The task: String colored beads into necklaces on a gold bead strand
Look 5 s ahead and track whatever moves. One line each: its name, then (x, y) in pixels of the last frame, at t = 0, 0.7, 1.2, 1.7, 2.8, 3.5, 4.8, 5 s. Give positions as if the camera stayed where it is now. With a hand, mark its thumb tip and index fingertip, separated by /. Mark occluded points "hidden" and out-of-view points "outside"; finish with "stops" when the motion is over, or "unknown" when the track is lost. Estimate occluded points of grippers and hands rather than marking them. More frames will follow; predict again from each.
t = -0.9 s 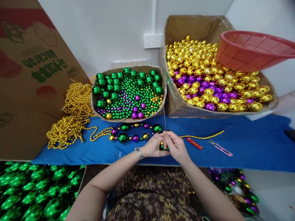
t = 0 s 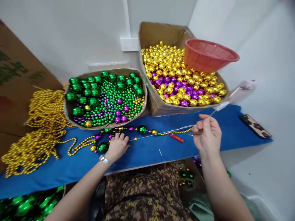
long beading needle: (221, 104) (152, 123) (138, 135) (140, 137) (141, 141) (143, 129) (144, 131) (141, 133)
medium purple bead: hidden (127, 107) (123, 129) (125, 129) (133, 137) (149, 135) (150, 136) (147, 138)
left hand: (129, 144)/(128, 139) (130, 110)/(129, 106) (121, 127)/(124, 123) (122, 127)/(125, 122) (133, 135)/(134, 131) (132, 113)/(133, 111) (105, 122)/(102, 117) (93, 123)/(90, 121)
right hand: (206, 118)/(200, 118) (158, 137)/(153, 134) (151, 146)/(145, 142) (152, 146)/(147, 142) (150, 146)/(145, 144) (154, 140)/(150, 138) (155, 143)/(151, 139) (153, 144)/(148, 141)

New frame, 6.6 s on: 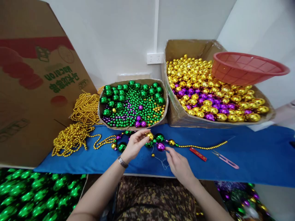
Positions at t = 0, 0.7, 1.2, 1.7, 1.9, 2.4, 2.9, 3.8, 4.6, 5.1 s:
long beading needle: (157, 143) (158, 144) (165, 138) (165, 136) (164, 137) (161, 140) (159, 142) (161, 150) (178, 131) (246, 131)
medium purple bead: (160, 147) (162, 150) (169, 146) (170, 145) (169, 146) (167, 148) (166, 148) (167, 157) (171, 155) (163, 151)
medium gold bead: (150, 136) (155, 139) (164, 136) (164, 134) (162, 134) (159, 137) (156, 138) (163, 150) hidden hidden
small green bead: (155, 141) (158, 144) (168, 141) (167, 139) (166, 140) (163, 142) (161, 142) hidden hidden hidden
small purple bead: hidden hidden hidden hidden hidden (130, 112) (152, 127) (163, 144) (171, 149) (175, 151)
left hand: (149, 138)/(150, 130) (153, 139)/(152, 129) (151, 115)/(151, 115) (135, 109)/(135, 108) (123, 115)/(124, 115) (129, 117)/(130, 114) (145, 129)/(146, 126) (160, 142)/(159, 143) (169, 141)/(169, 131) (168, 153)/(170, 149)
right hand: (169, 153)/(164, 150) (165, 151)/(165, 146) (172, 147)/(172, 143) (173, 148)/(173, 142) (171, 148)/(172, 143) (170, 150)/(170, 145) (170, 149)/(170, 145) (171, 155)/(170, 150) (176, 143)/(172, 144) (231, 141)/(221, 141)

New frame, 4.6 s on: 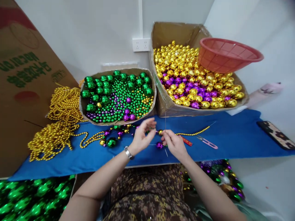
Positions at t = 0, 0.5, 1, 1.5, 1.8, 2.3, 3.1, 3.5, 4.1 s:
multicolored bead necklace with gold strand: (125, 133) (128, 135) (123, 137) (122, 136) (119, 135) (120, 137) (116, 137) (120, 134) (120, 134)
long beading needle: (165, 122) (224, 117) (232, 117) (227, 120) (254, 123) (231, 119) (208, 121) (199, 121) (146, 133)
medium purple bead: (159, 145) (151, 143) (145, 141) (140, 140) (135, 143) stops
medium gold bead: hidden hidden (152, 146) (153, 141) (146, 146) stops
small green bead: hidden hidden (147, 147) (147, 140) (140, 145) stops
small purple bead: (156, 141) (161, 142) (158, 145) (162, 142) (163, 145) (163, 145) (151, 141) (152, 148) (152, 148)
left hand: (156, 133)/(157, 123) (157, 144)/(159, 139) (147, 150)/(147, 135) (131, 141)/(133, 137) (123, 138)/(127, 135) (130, 142)/(130, 132) (146, 144)/(147, 140) (119, 116)/(120, 113) (114, 108)/(115, 108)
right hand: (163, 134)/(160, 135) (211, 127)/(203, 128) (216, 127)/(211, 126) (216, 131)/(209, 130) (237, 132)/(228, 131) (221, 132)/(216, 126) (240, 120)/(227, 125) (192, 134)/(190, 128) (156, 146)/(152, 142)

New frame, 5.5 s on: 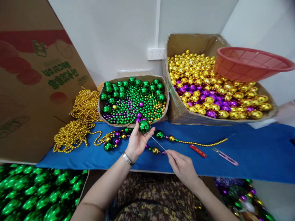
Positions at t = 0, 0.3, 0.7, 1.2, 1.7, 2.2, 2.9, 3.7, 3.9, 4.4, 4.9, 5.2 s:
long beading needle: (159, 144) (159, 143) (161, 143) (163, 143) (161, 132) (168, 131) (163, 135) (177, 139) (176, 139) (252, 133) (215, 136) (194, 134)
medium purple bead: (146, 147) (146, 147) (146, 147) (146, 147) (146, 147) (146, 147) (146, 147) (146, 147) (146, 147) (146, 147) (135, 151) (138, 150)
medium gold bead: (155, 150) (155, 150) (155, 150) (155, 150) (155, 150) (155, 150) (155, 150) (155, 150) (155, 150) (155, 150) (149, 152) (145, 154)
large green bead: (144, 126) (149, 130) (153, 134) (154, 134) (169, 141) (175, 140) (170, 142) (174, 152) (175, 153) (167, 150) (160, 147) (156, 145)
small gold bead: hidden hidden hidden hidden hidden (161, 106) (154, 124) (171, 136) (175, 139) (171, 142) (166, 145) (164, 147)
left hand: (139, 121)/(144, 121) (146, 127)/(147, 126) (151, 133)/(149, 130) (154, 134)/(151, 129) (156, 111)/(156, 108) (160, 107)/(160, 107) (154, 122)/(154, 123) (180, 138)/(180, 138) (176, 135)/(178, 131) (176, 153)/(178, 152) (165, 152)/(166, 148) (149, 121)/(149, 119)
right hand: (170, 155)/(164, 152) (168, 152)/(164, 150) (169, 151)/(165, 147) (169, 150)/(165, 146) (177, 149)/(176, 142) (182, 148)/(183, 141) (179, 150)/(178, 143) (179, 148)/(175, 140) (179, 144)/(175, 144) (235, 143)/(228, 142) (220, 150)/(213, 145) (197, 153)/(190, 147)

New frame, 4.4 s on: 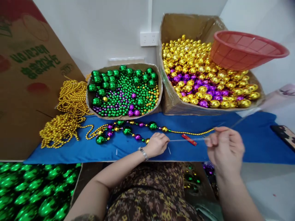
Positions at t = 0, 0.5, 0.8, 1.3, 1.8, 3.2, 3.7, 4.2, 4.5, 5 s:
long beading needle: (240, 121) (205, 125) (185, 124) (157, 131) (156, 134) (159, 126) (162, 126) (160, 126) (159, 128) (158, 130)
medium purple bead: (138, 138) (128, 143) (130, 142) stops
medium gold bead: (147, 141) (142, 144) (138, 145) stops
large green bead: (159, 140) (152, 138) (148, 136) stops
small gold bead: (163, 133) (159, 136) (156, 138) stops
medium purple bead: (137, 113) (137, 113) (138, 113) (141, 115) (145, 119) (165, 133) (168, 134) (166, 134) (164, 135) (163, 136)
small green bead: hidden hidden hidden hidden hidden hidden hidden (150, 110) (150, 116) (151, 119)
left hand: (168, 142)/(170, 142) (158, 143)/(159, 139) (141, 113)/(142, 111) (139, 112)/(140, 110) (142, 118)/(143, 118) (148, 114)/(149, 111) (145, 108)/(147, 106) (149, 109)/(150, 107) (149, 115)/(150, 113) (151, 117)/(149, 116)
right hand: (223, 131)/(217, 131) (209, 138)/(202, 134) (187, 142)/(181, 137) (167, 146)/(161, 142) (166, 146)/(160, 142) (170, 142)/(166, 140) (173, 142)/(168, 139) (171, 141)/(166, 140) (169, 142)/(165, 142) (168, 143)/(165, 142)

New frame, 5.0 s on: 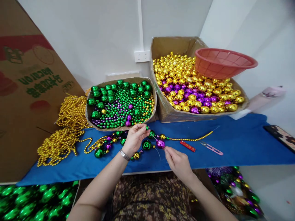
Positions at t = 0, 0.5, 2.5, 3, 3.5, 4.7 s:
multicolored bead necklace with gold strand: (125, 139) (127, 138) (134, 140) (142, 140) (135, 139) (130, 142)
long beading needle: (155, 138) (164, 142) hidden (240, 144) (250, 148) (250, 148)
large green bead: (147, 145) hidden (150, 147) (154, 146) (155, 146) (149, 149)
small gold bead: (154, 147) hidden (156, 142) (162, 141) (163, 141) (155, 145)
medium purple bead: (160, 144) (166, 147) (163, 141) (169, 140) (170, 140) (161, 146)
small green bead: (147, 128) (162, 138) (167, 139) (172, 139) (175, 138) (166, 149)
left hand: (146, 127)/(145, 126) (162, 138)/(161, 134) (171, 128)/(171, 132) (178, 121)/(177, 124) (178, 119)/(176, 123) (171, 124)/(170, 127)
right hand: (166, 150)/(163, 150) (170, 152)/(169, 153) unknown

